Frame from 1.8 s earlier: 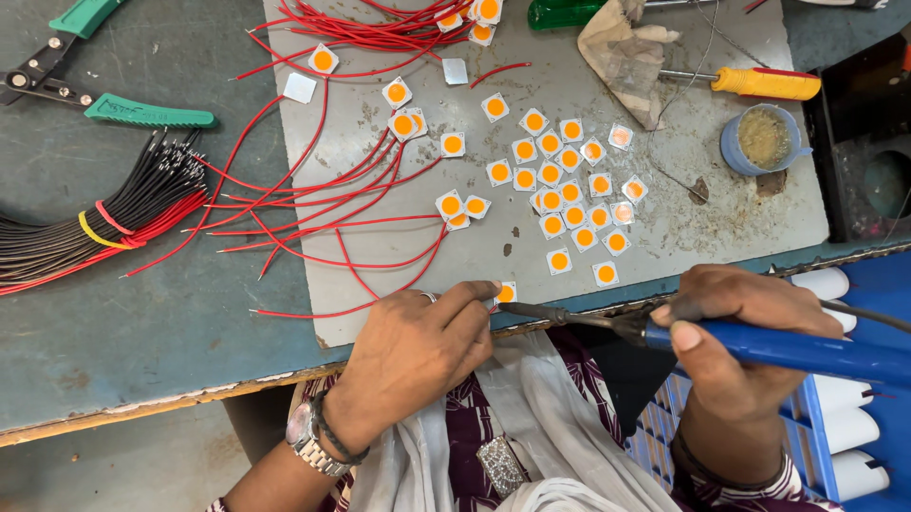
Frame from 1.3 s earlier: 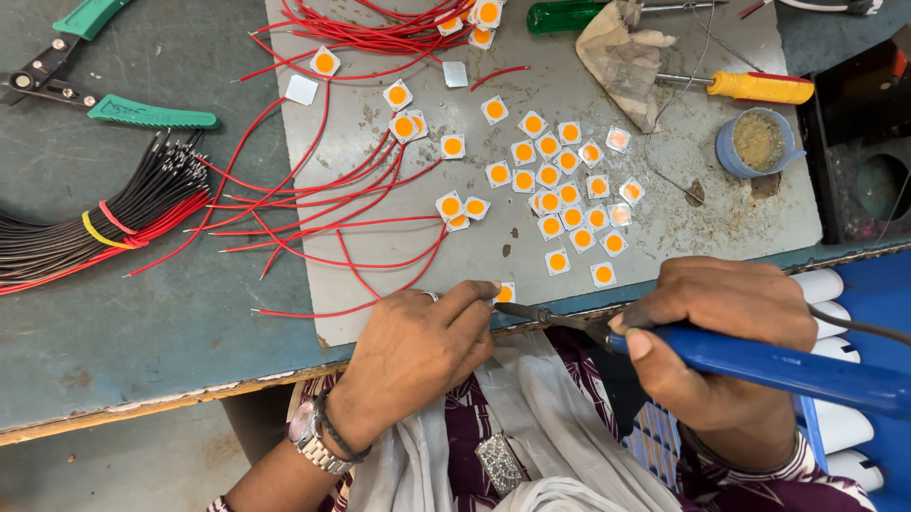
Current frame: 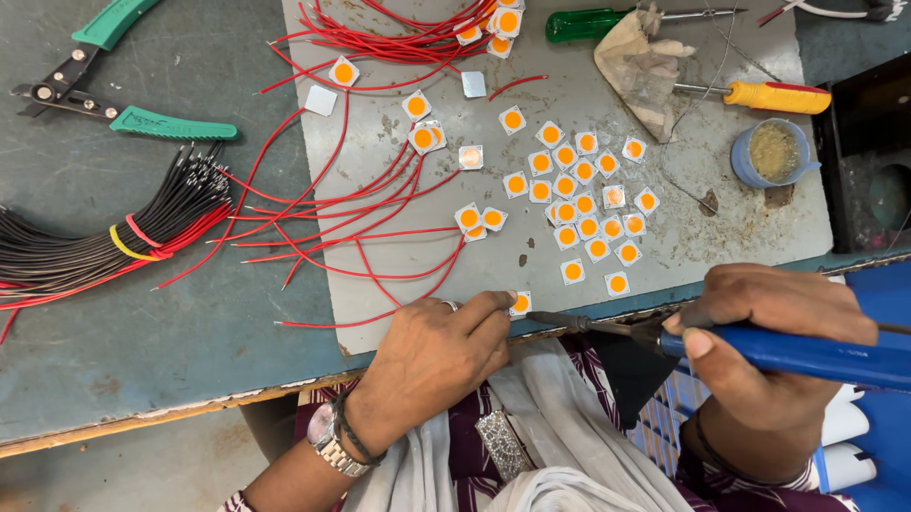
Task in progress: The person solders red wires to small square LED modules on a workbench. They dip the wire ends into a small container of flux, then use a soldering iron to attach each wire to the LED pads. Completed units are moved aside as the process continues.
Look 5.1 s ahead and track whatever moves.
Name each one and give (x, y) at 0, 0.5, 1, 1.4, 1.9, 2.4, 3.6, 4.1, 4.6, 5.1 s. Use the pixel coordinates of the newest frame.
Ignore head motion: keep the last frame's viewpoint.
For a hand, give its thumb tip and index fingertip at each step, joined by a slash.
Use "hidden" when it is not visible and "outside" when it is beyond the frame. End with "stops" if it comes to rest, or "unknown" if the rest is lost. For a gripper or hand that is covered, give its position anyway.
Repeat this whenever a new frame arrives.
blue soldering iron: (733, 344) (731, 352) (719, 334) (727, 338) (733, 342) (752, 330) (787, 311) (804, 314) (809, 305) (797, 295)
square LED module: (520, 303) (521, 302) (522, 298) (520, 299) (523, 300) (521, 299) (465, 229) (465, 229) hidden hidden
left hand: (499, 341)/(496, 324) (500, 342)/(495, 324) (502, 339)/(497, 320) (502, 338)/(496, 322) (504, 339)/(496, 323) (500, 339)/(492, 320) (298, 158)/(277, 161) (402, 168)/(326, 153) (356, 255)/(350, 256) (354, 222)/(355, 214)
right hand: (683, 324)/(687, 315) (681, 331)/(681, 320) (666, 315)/(671, 308) (681, 320)/(684, 310) (682, 320)/(686, 310) (718, 316)/(720, 299) (808, 309)/(791, 308) (829, 320)/(808, 315) (837, 312)/(812, 302) (818, 293)/(801, 293)

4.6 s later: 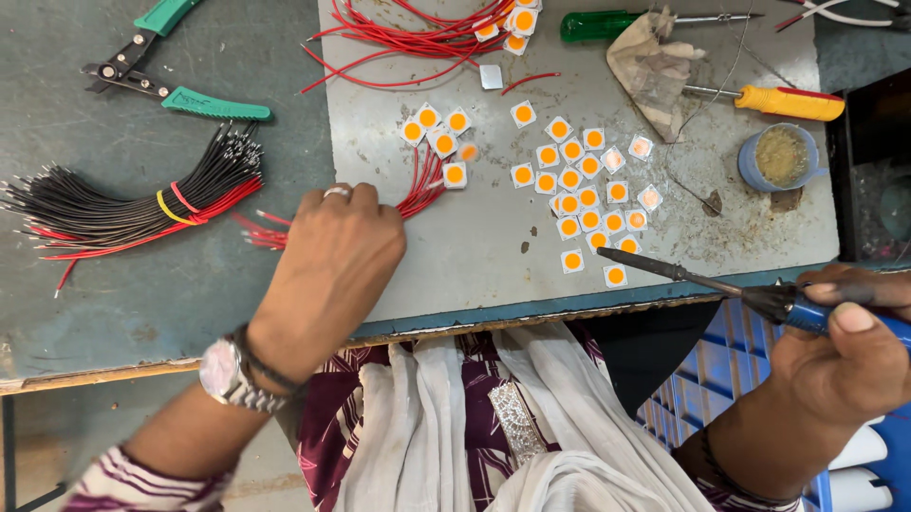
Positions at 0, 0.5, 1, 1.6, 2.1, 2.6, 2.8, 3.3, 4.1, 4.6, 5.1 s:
blue soldering iron: (826, 317) (811, 305) (807, 305) (803, 305) (798, 304) (805, 304) (810, 293) (726, 87) (678, 55) (656, 57) (704, 69)
small bunch of red-wired LED modules: (399, 206) (404, 186) outside (481, 16) (490, 20) hidden hidden hidden hidden hidden hidden
large bunch of red-wired LED modules: (427, 38) (427, 38) (427, 38) (465, 40) (475, 37) (469, 15) (466, 5) (490, 7) (516, 14) stops
left hand: (375, 238)/(369, 239) (375, 207)/(377, 201) outside (446, 88)/(437, 32) (444, 69)/(451, 29) unknown
right hand: (854, 326)/(828, 315) (833, 304)/(816, 304) (827, 306)/(809, 301) (825, 307)/(803, 305) (819, 304)/(802, 302) (824, 303)/(807, 304) (835, 287)/(815, 285) (698, 60)/(701, 62) (647, 29)/(647, 44) (630, 28)/(628, 39) (687, 43)/(679, 61)

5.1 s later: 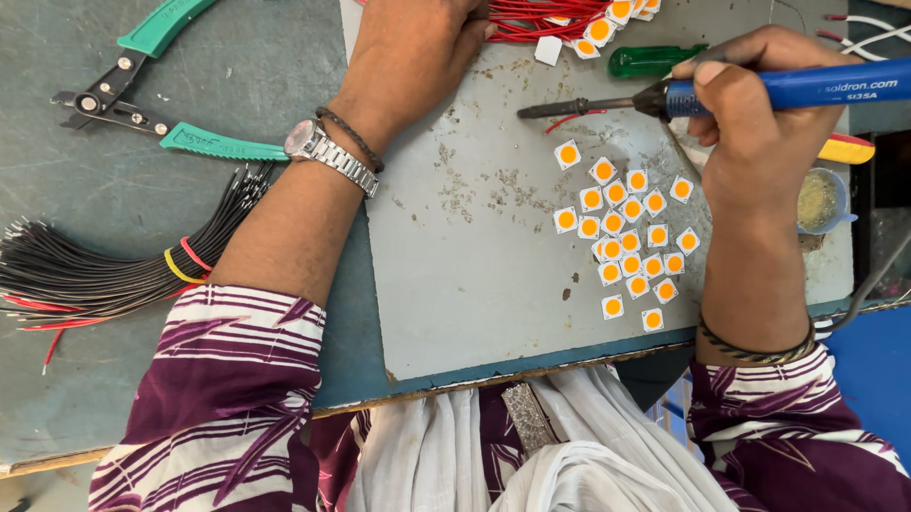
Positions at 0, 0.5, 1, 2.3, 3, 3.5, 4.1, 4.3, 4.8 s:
blue soldering iron: (733, 94) (723, 98) (734, 114) (733, 118) (856, 247) (854, 341) (814, 331) (814, 334) (748, 374)
large bunch of red-wired LED modules: (530, 14) hidden hidden (528, 20) (512, 8) outside outside (469, 6) (452, 27)
right hand: (720, 67)/(707, 83) (710, 75)/(702, 86) (718, 92)/(717, 97) (716, 94)/(716, 103) (897, 242)/(877, 254) (880, 341)/(846, 349) (836, 334)/(813, 336) (835, 337)/(808, 336) (750, 372)/(753, 364)

